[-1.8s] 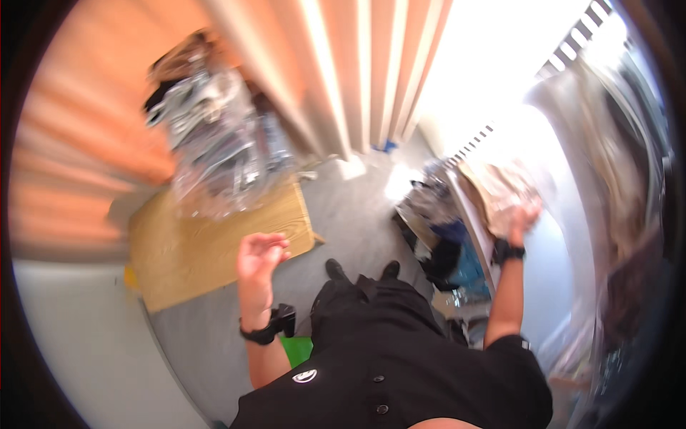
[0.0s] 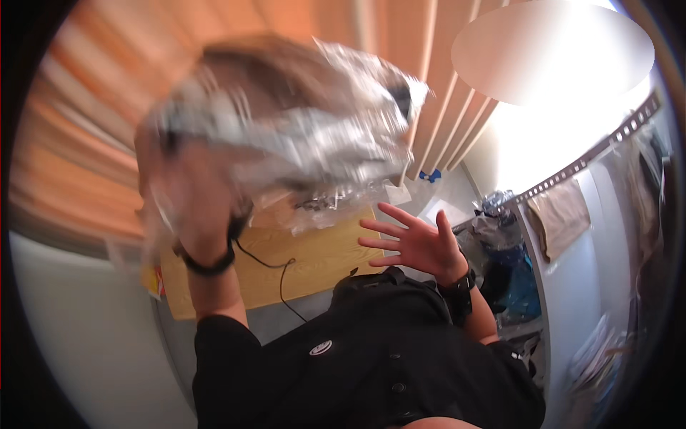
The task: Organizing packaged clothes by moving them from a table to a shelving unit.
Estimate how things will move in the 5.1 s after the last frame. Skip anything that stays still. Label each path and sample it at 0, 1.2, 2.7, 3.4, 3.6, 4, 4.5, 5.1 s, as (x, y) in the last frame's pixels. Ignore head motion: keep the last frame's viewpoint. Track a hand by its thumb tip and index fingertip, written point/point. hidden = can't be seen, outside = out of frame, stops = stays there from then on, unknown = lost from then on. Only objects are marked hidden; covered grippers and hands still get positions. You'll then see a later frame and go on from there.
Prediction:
bagged black garment: (289, 134) (583, 270) (573, 268) stops
bagged black garment with pale trim: hidden (561, 286) (579, 307) (580, 315) stops
bagged cream pants: hidden (309, 109) (309, 109) (309, 109) (309, 109) (296, 73) (498, 252) (536, 338)
left hand: (218, 123)/(200, 96) (534, 322)/(552, 315) (555, 305)/(564, 290) (353, 170)/(341, 147) (315, 133)/(303, 101) (274, 79)/(273, 75) (475, 265)/(483, 260) (527, 345)/(528, 329)
right hand: (439, 216)/(398, 214) (590, 295)/(584, 292) (576, 313)/(590, 318) (580, 332)/(593, 334) (568, 323)/(583, 321) (533, 287)/(547, 276) (534, 253)/(504, 248) (561, 344)/(555, 332)

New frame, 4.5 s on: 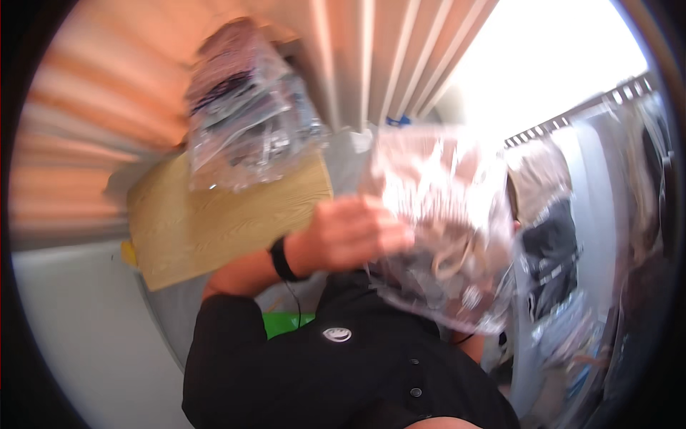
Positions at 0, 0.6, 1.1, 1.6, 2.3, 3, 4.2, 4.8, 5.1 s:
bagged cream pants: (439, 220) (501, 314) (508, 318) (547, 326) (559, 329) (558, 323) stops
bagged white and pale blue shirt: (568, 326) (568, 326) (562, 315) (570, 347) (567, 359) (563, 356) (571, 353) stops
left hand: (395, 239)/(404, 234) (483, 327)/(488, 305) (506, 343)/(512, 317) (549, 346)/(558, 327) (552, 341)/(566, 335) (537, 353)/(549, 349) (272, 161)/(275, 152) (240, 92)/(246, 96) (255, 101)/(255, 102)
right hand: (494, 222)/(457, 211) (529, 326)/(522, 310) (568, 307)/(573, 300) (579, 350)/(588, 337) (578, 358)/(591, 351) (578, 348)/(589, 344) (540, 359)/(552, 356) (556, 366)/(571, 366) (549, 367)/(560, 373)

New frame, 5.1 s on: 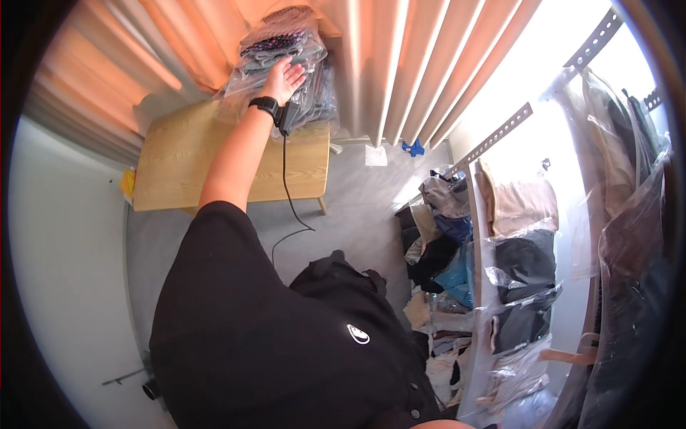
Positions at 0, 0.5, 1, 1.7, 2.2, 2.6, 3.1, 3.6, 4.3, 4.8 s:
bagged white and pale blue shirt: (531, 411) (532, 409) (530, 411) (523, 405) (528, 406) (537, 399) (530, 409) (534, 403) (547, 390) (540, 394)
left hand: (291, 57)/(291, 65) (282, 42)/(281, 53) (283, 39)/(289, 43) (276, 33)/(269, 41) (264, 55)/(267, 60) (267, 63)/(271, 69) (287, 89)/(281, 92) (295, 103)/(292, 102) (456, 252)/(464, 237) (494, 292)/(508, 273)
right hand: (500, 423)/outside (502, 423)/outside (499, 426)/outside (499, 410)/(513, 421) (497, 420)/(518, 424) (503, 421)/(513, 407) (504, 415)/(509, 412) (510, 412)/(521, 403) (537, 382)/(544, 382) (527, 390)/(536, 388)

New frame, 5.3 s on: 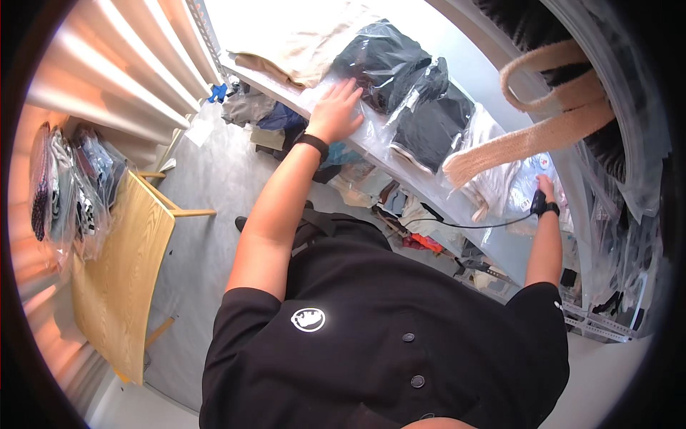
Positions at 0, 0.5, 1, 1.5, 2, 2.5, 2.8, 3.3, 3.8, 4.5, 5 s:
bagged white and pale blue shirt: (532, 182) (532, 168) (527, 173) (521, 171) (539, 195) (532, 174) stops
bagged red-purple knit sweater: (41, 182) (41, 182) (41, 182) (41, 182) (41, 182) (41, 182) (41, 182) (41, 182) (43, 193) (86, 199) (103, 234)
left hand: (362, 114)/(362, 88) (362, 116)/(359, 90) (361, 114)/(359, 89) (363, 115)/(364, 88) (425, 142)/(427, 119) (428, 130)/(428, 121) (410, 145)/(421, 122) (56, 208)/(63, 200) (55, 219)/(60, 216) (57, 283)/(58, 267) (101, 255)/(109, 244)
right hand: (535, 173)/(542, 168) (515, 149)/(514, 149) (508, 146)/(506, 154) (512, 148)/(505, 151) (512, 173)/(512, 156) (506, 170)/(510, 157) (489, 167)/(493, 154) (334, 203)/(334, 187) (107, 219)/(108, 205) (103, 194)/(105, 201) (118, 240)/(120, 235)

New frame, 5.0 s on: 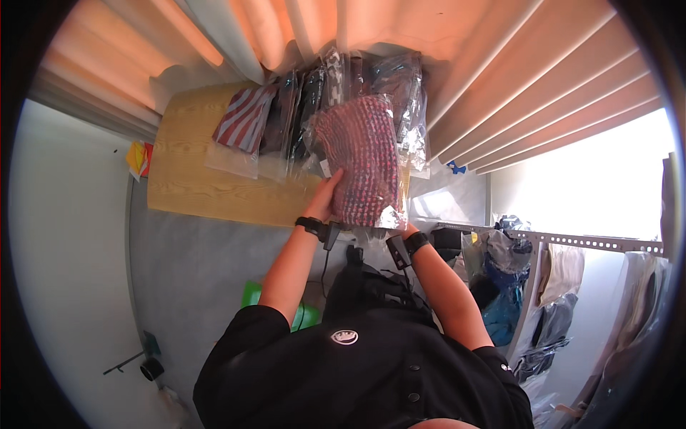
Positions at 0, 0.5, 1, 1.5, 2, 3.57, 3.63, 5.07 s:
bagged red-purple knit sweater: (360, 161) (350, 183) (353, 200) (420, 234) (458, 263) (554, 329) stops
bagged light grey pants: hidden hidden (453, 235) (567, 308) (564, 275) stops
bagged red and blue striped garment: (243, 118) (243, 118) (243, 118) (243, 118) (243, 118) (243, 118) (243, 118) (290, 216)
left hand: (342, 170)/(350, 172) (328, 195)/(335, 196) (331, 207)/(344, 205) (403, 229)/(409, 226) (447, 258)/(452, 253) (344, 227)/(343, 225) (308, 213)/(310, 212) (300, 235)/(298, 220)
right hand: (379, 200)/(373, 190) (383, 222)/(378, 213) (468, 270)/(456, 263) (562, 336)/(561, 321) (566, 295)/(564, 290) (506, 305)/(511, 298) (478, 295)/(481, 286) (423, 286)/(402, 285)

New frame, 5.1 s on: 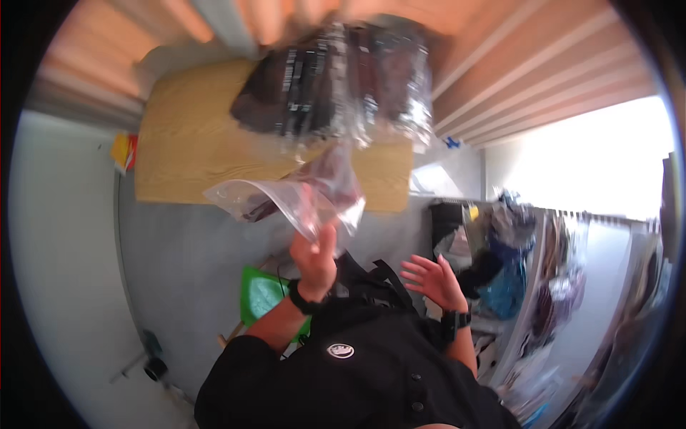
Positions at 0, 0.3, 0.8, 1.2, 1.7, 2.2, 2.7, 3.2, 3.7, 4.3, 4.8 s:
bagged red and blue striped garment: (305, 195) (495, 327) (549, 361) (536, 369) (533, 365) (530, 379) (530, 379) (530, 379) (530, 379) (530, 379) hidden
bagged dark brown garment: (259, 97) (259, 97) (259, 97) (259, 97) (259, 97) (259, 97) (259, 97) (259, 97) (243, 100) (245, 103) (321, 127)
left hand: (317, 216)/(312, 198) (455, 382)/(462, 375) (470, 388)/(485, 382) (469, 387)/(480, 380) (469, 375)/(475, 365) (405, 285)/(404, 275) (256, 162)/(261, 163) (238, 124)/(258, 131) (244, 111)/(255, 114) (238, 106)/(238, 109) (345, 172)/(350, 173)
right hand: (441, 262)/(418, 262) (487, 309)/(475, 303) (552, 364)/(550, 359) (542, 380)/(538, 375) (531, 372)/(528, 376) (488, 346)/(497, 337) (435, 326)/(438, 322) (428, 319)/(430, 315) (424, 314)/(426, 309) (429, 298)/(431, 292) (408, 180)/(375, 175)

